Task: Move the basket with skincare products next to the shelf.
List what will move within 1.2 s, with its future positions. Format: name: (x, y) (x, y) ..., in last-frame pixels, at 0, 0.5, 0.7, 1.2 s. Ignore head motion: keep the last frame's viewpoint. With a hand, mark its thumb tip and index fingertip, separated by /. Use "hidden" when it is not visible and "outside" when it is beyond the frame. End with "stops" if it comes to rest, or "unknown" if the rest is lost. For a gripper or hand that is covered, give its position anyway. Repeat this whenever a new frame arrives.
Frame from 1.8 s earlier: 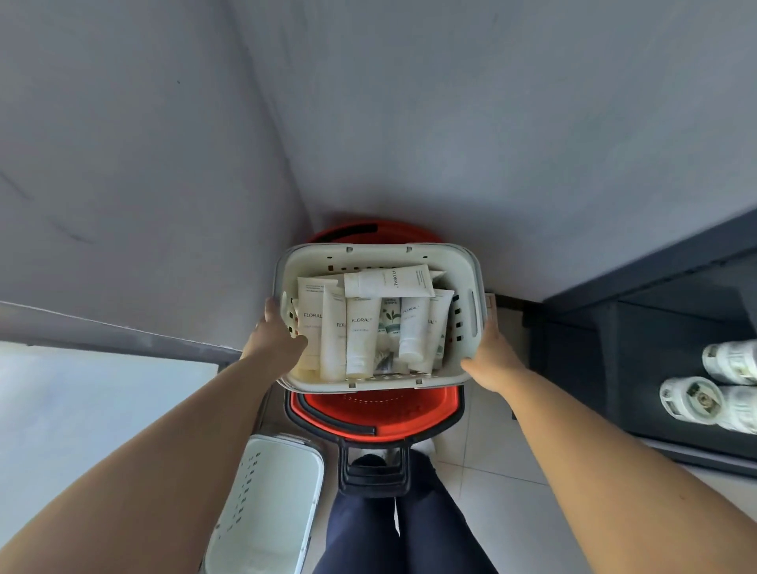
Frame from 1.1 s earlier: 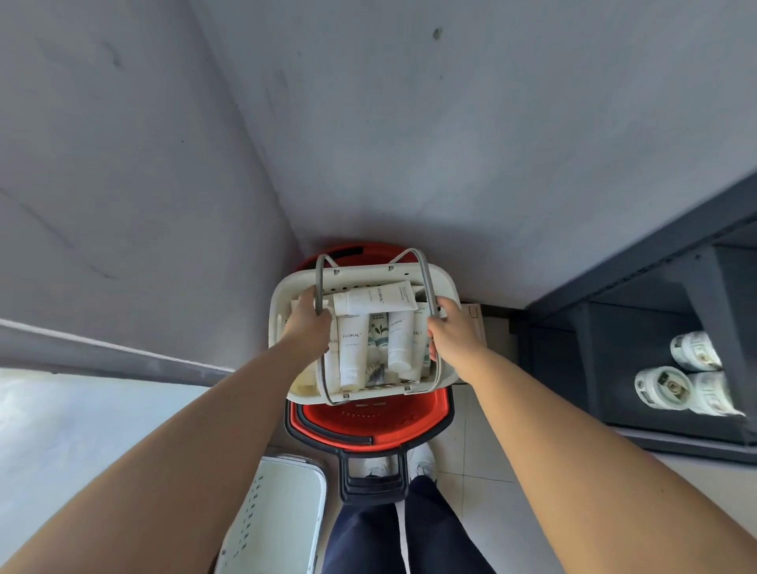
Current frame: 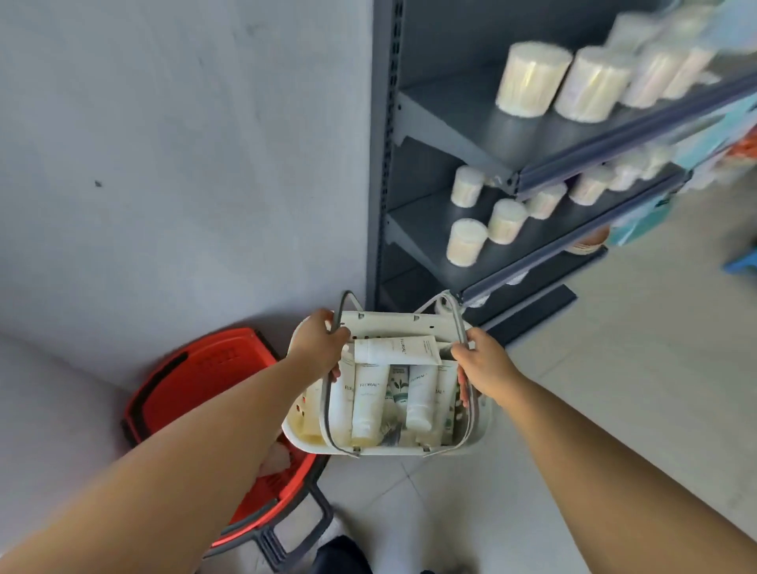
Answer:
white plastic basket with gray handles: (388, 385) (619, 443) (705, 463) outside
left hand: (342, 331)/(339, 322) (564, 363)/(559, 362) (652, 374)/(644, 371) (738, 361)/(730, 361)
right hand: (455, 346)/(452, 348) (719, 416)/(715, 419) outside outside

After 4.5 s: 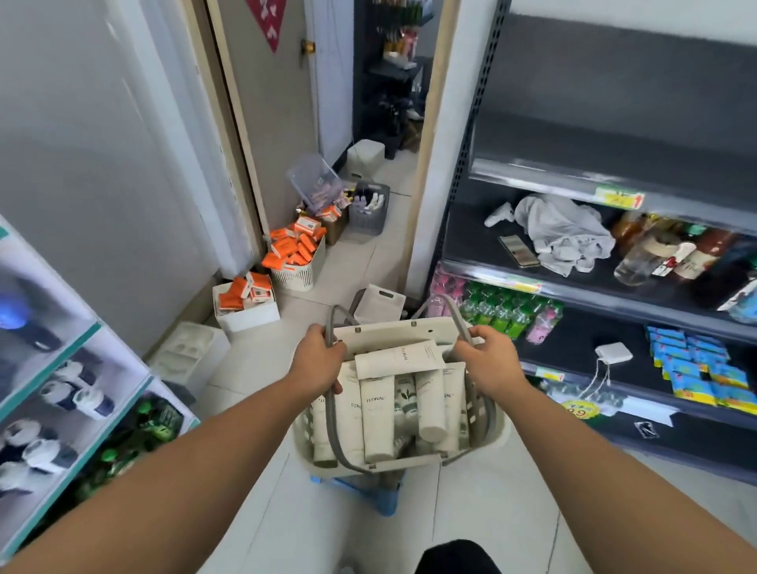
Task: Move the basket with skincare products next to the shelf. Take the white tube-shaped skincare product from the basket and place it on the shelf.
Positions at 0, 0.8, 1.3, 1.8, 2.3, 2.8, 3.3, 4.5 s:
white plastic basket with gray handles: (400, 399) (379, 349) (371, 350) (367, 350) (363, 358) (366, 358) (374, 356) (374, 356)
white FLORAL tube: (349, 417) (349, 417) (349, 417) (349, 417) (349, 417) (349, 417) (369, 386) (406, 230)
white FLORAL tube: (400, 360) (400, 360) (400, 360) (400, 360) (400, 360) (400, 360) (370, 296) (473, 183)
left hand: (338, 343)/(336, 342) (331, 342)/(319, 339) (332, 343)/(323, 341) (330, 348)/(322, 347) (322, 385)/(313, 395) (326, 371)/(295, 365) (362, 370)/(347, 385) (405, 227)/(395, 216)
right hand: (454, 346)/(456, 345) (407, 266)/(408, 266) (395, 269)/(398, 270) (393, 267)/(393, 268) (397, 276)/(393, 279) (392, 274)/(388, 261) (358, 321)/(362, 327) (442, 203)/(436, 196)

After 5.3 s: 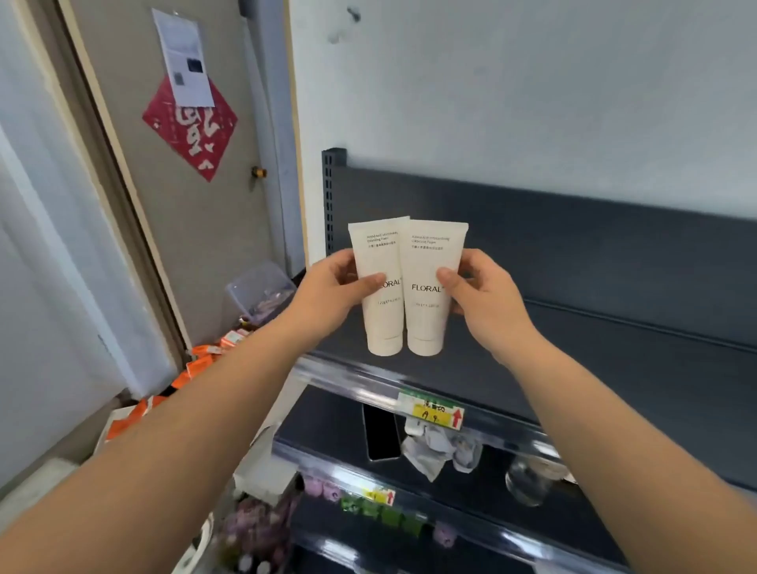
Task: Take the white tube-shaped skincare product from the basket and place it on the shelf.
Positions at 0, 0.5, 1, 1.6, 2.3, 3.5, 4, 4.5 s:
white FLORAL tube: (381, 284) (399, 262) (386, 227) (392, 216) stops
white FLORAL tube: (431, 286) (445, 276) (432, 242) (441, 227) stops
left hand: (381, 277)/(383, 257) (399, 268)/(399, 248) (388, 238)/(391, 223) (384, 256)/(370, 234) (284, 333)/(287, 304) outside outside outside
right hand: (441, 267)/(438, 257) (456, 280)/(457, 264) (446, 248)/(447, 236) (445, 273)/(465, 262) (370, 329)/(372, 296) (92, 573)/(89, 537) outside outside

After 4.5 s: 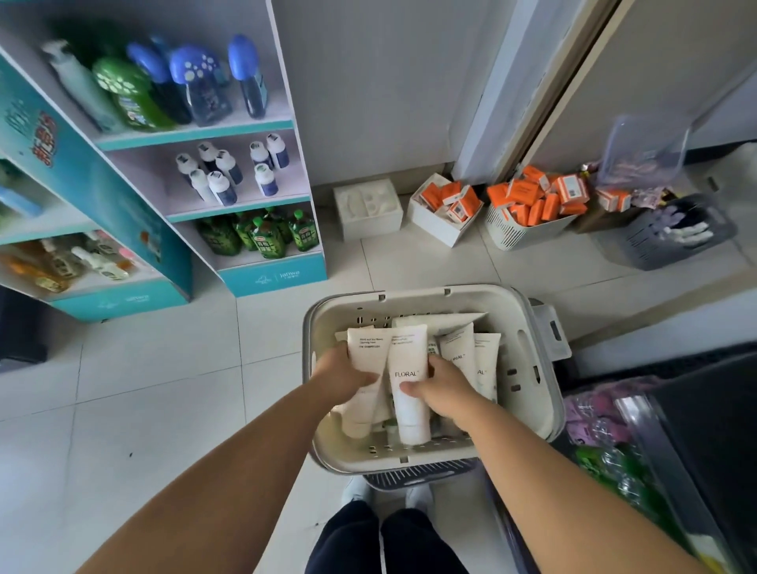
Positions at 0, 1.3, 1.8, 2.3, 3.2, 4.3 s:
white FLORAL tube: (365, 379) outside outside outside outside outside
white FLORAL tube: (409, 382) hidden outside outside outside outside

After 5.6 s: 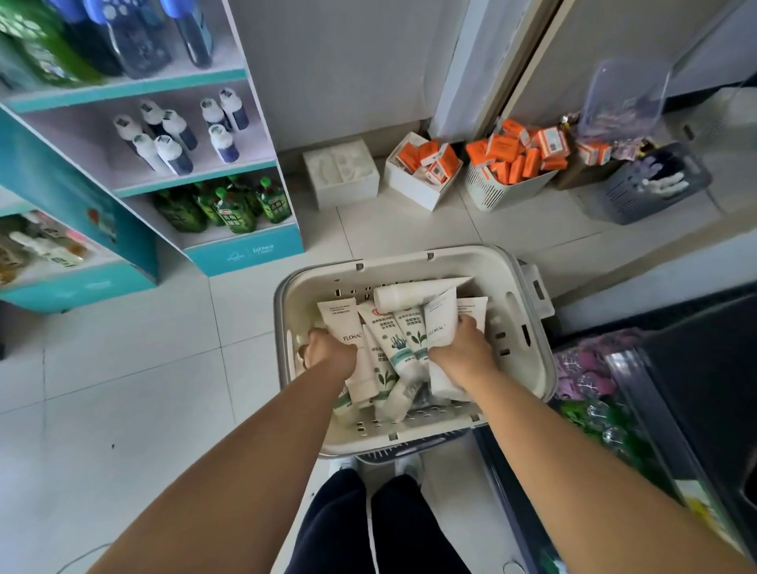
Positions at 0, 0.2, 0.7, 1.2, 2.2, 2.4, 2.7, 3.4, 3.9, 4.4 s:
white FLORAL tube: (349, 347) (355, 348) (425, 296) outside outside outside outside outside stops
white FLORAL tube: (444, 341) (439, 344) (486, 305) outside hidden hidden outside outside stops
left hand: (356, 348)/(325, 339) (357, 346)/(330, 332) (420, 303)/(412, 270) outside outside outside outside outside (617, 255)/(648, 140) (406, 267)/(416, 204)
right hand: (423, 354)/(451, 325) (429, 356)/(445, 327) (473, 317)/(491, 279) outside outside outside outside outside outside (524, 266)/(538, 207)

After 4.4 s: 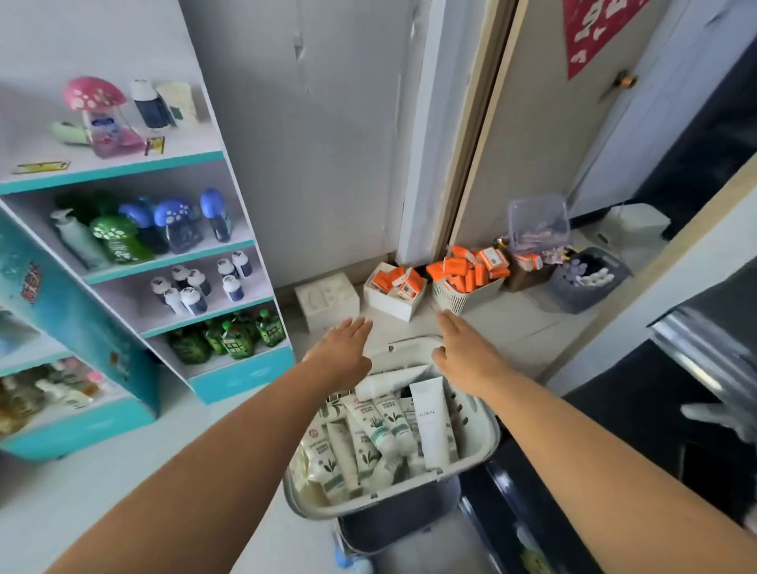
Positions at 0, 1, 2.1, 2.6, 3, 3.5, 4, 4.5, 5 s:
white FLORAL tube: (390, 382) (394, 381) (418, 345) (600, 301) outside outside outside outside outside
white FLORAL tube: (432, 421) (429, 424) (458, 353) (674, 316) outside outside outside outside outside
left hand: (365, 356)/(367, 315) (364, 399)/(372, 378) (413, 380)/(416, 356) (601, 313)/(604, 286) outside outside outside outside (706, 416)/(726, 356)
right hand: (438, 344)/(442, 308) (424, 430)/(438, 420) (456, 366)/(462, 345) (663, 329)/(686, 303) outside outside outside outside outside

